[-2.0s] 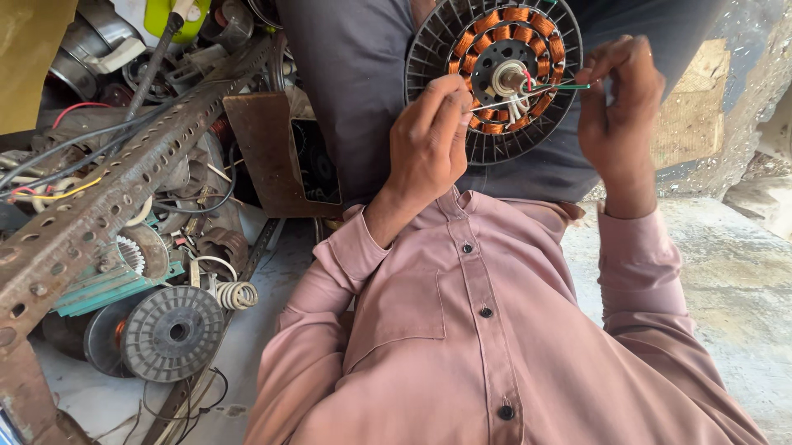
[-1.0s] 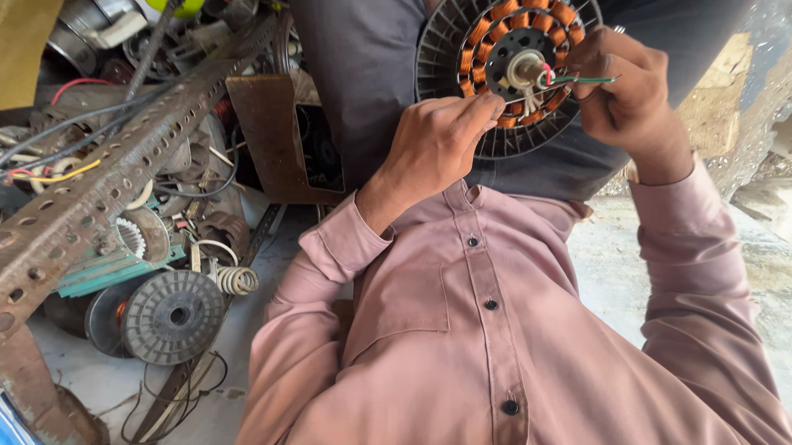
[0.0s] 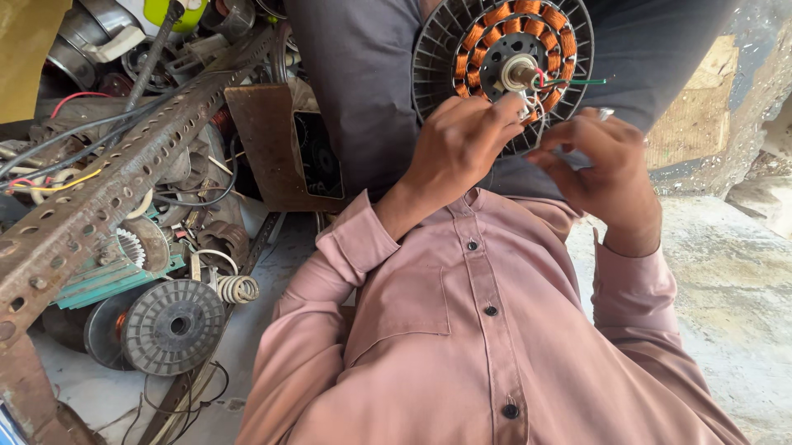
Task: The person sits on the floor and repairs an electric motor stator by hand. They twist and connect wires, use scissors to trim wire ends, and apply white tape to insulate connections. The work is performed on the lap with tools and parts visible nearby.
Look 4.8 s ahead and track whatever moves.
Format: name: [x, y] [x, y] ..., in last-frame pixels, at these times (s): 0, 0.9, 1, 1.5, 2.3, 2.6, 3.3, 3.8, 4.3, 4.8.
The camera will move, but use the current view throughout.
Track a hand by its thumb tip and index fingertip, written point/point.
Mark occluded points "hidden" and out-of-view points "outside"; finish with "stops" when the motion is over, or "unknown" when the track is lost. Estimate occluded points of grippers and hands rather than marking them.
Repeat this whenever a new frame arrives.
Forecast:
left hand: [520, 127]/[521, 94] [525, 140]/[532, 99] [516, 137]/[524, 101] [509, 113]/[501, 81] [512, 122]/[520, 95] [516, 131]/[523, 103] [524, 127]/[533, 93] [499, 113]/[502, 117] [483, 136]/[503, 137] [455, 143]/[465, 122]
right hand: [533, 150]/[551, 149] [581, 75]/[588, 68] [570, 70]/[580, 50] [554, 103]/[566, 103] [527, 125]/[531, 119] [543, 123]/[544, 115] [547, 117]/[551, 114] [593, 73]/[616, 80] [604, 74]/[619, 86] [572, 117]/[579, 109]

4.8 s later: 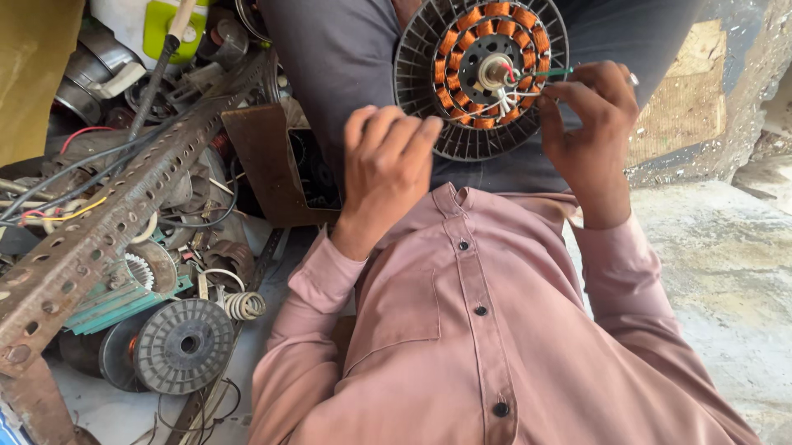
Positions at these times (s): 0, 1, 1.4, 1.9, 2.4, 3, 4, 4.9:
motor stator with copper coils and wire leads: [493, 66] [505, 68] [503, 78] [524, 96] [504, 101] [498, 121] [511, 135] [506, 80]
left hand: [434, 141]/[440, 120] [530, 96]/[528, 58] [537, 90]/[532, 68] [557, 134]/[555, 104] [552, 142]/[546, 107] [550, 158]/[537, 128] [551, 181]/[538, 147] [544, 119]/[548, 91]
right hand: [549, 108]/[554, 100] [537, 78]/[541, 69] [531, 101]/[534, 84] [534, 121]/[540, 103] [527, 174]/[541, 157] [541, 162]/[536, 153] [598, 148]/[600, 140] [570, 101]/[585, 89]

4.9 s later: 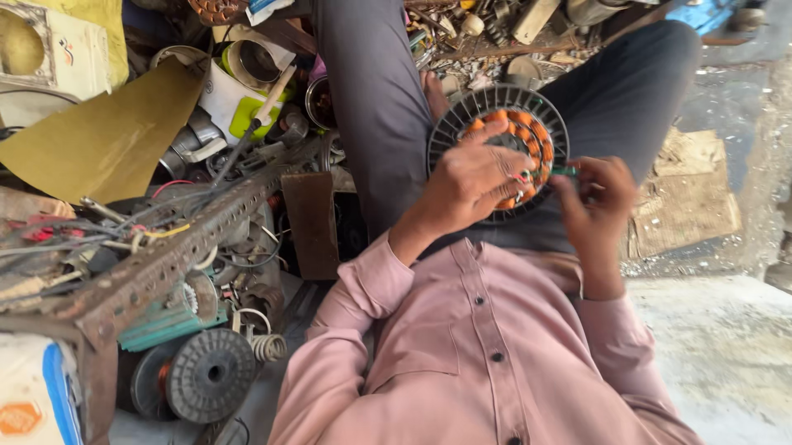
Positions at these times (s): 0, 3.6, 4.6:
left hand: [530, 186]/[530, 165] outside outside
right hand: [559, 176]/[570, 167] [523, 17]/outside [521, 23]/[520, 2]

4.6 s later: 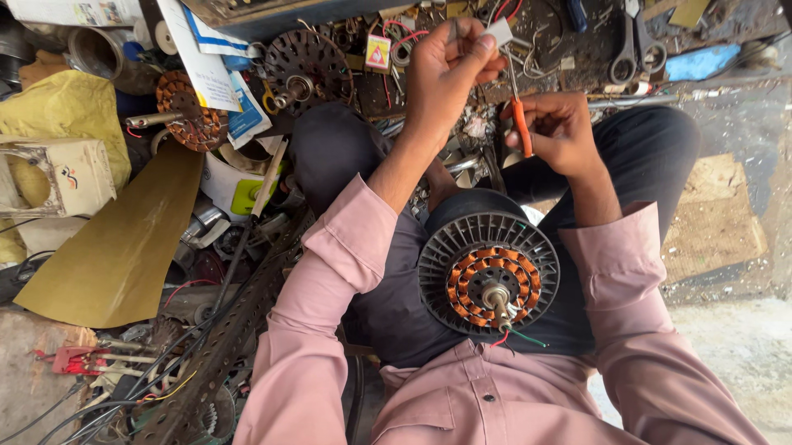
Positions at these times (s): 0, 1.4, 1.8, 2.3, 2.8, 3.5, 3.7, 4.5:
orange-handled scissors: [517, 109] [522, 114] [531, 102] [541, 110] [532, 108] [528, 112] [534, 113] hidden
small piece of white insulating tape: [499, 32] [508, 43] [515, 54] [519, 63] [525, 53] [522, 56] [521, 57] [461, 306]
left hand: [488, 41]/[489, 41] [496, 44]/[500, 47] [511, 60]/[511, 77] [515, 67]/[510, 89] [523, 63]/[527, 78] [520, 68]/[527, 79] [517, 65]/[524, 73] [458, 319]/[447, 323]
right hand: [508, 138]/[505, 114] [514, 145]/[510, 121] [521, 137]/[515, 112] [554, 140]/[518, 123] [522, 139]/[509, 108] [519, 143]/[506, 119] [524, 139]/[511, 110] [635, 204]/[636, 196]

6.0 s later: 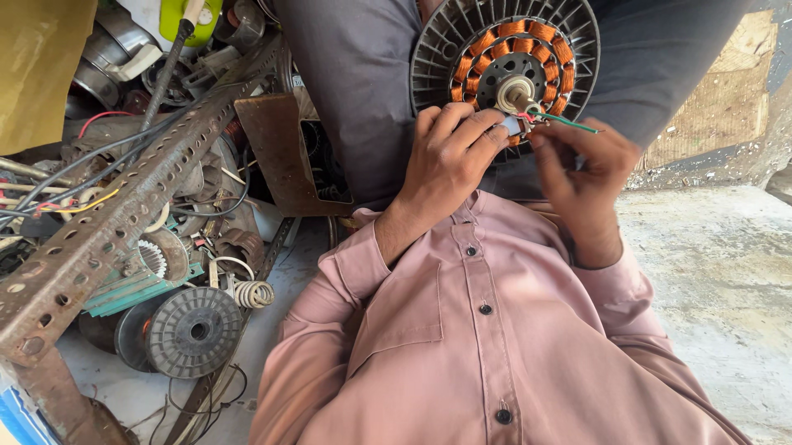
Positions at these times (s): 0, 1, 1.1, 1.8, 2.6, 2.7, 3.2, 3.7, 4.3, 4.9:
motor stator with copper coils and wire leads: [512, 82] [514, 79] [515, 79] [509, 77] [500, 81] [500, 82] [498, 82] [499, 85] stops
right hand: [537, 133]/[542, 127] [549, 118]/[553, 108] [544, 119]/[547, 107] [516, 122]/[536, 107] [548, 119]/[537, 101] [547, 119]/[534, 99] [542, 121]/[528, 101] [539, 124]/[528, 99] stops

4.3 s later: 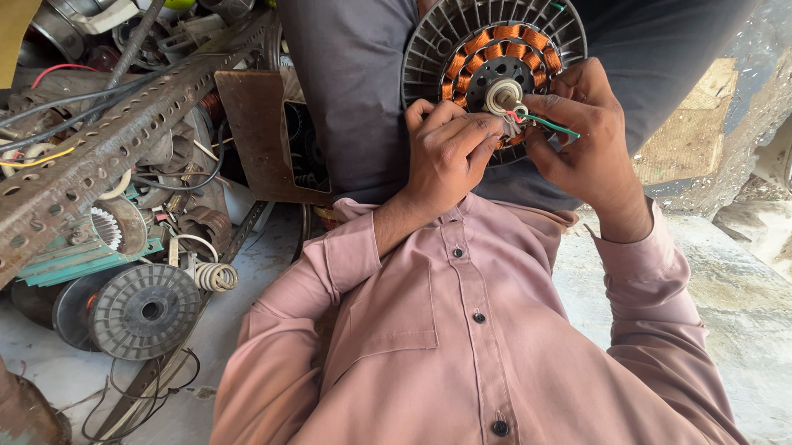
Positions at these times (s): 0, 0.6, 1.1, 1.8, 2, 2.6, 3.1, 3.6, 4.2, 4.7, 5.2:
motor stator with copper coils and wire leads: [501, 85] [500, 87] [503, 86] [540, 101] [543, 106] [551, 112] [566, 161] [567, 175] [574, 173] [581, 180] [604, 195]
small piece of white insulating tape: [510, 127] [509, 129] [510, 128] [547, 136] [551, 141] [557, 146] [585, 200] [589, 217] [598, 216] [612, 223] [633, 235]
left hand: [498, 134]/[499, 130] [499, 135]/[497, 131] [499, 134]/[498, 128] [556, 137]/[561, 116] [557, 138]/[559, 118] [564, 136]/[565, 119] [590, 216]/[597, 191] [593, 239]/[601, 210] [584, 250]/[597, 218] [588, 260]/[607, 239] [586, 247]/[598, 221]
right hand: [534, 129]/[523, 99] [532, 133]/[525, 104] [544, 130]/[541, 102] [550, 159]/[553, 140] [554, 159]/[556, 143] [578, 157]/[588, 147] [545, 167]/[559, 174] [537, 187]/[566, 187] [566, 194]/[590, 178] [595, 229]/[623, 221] [607, 245]/[635, 229]

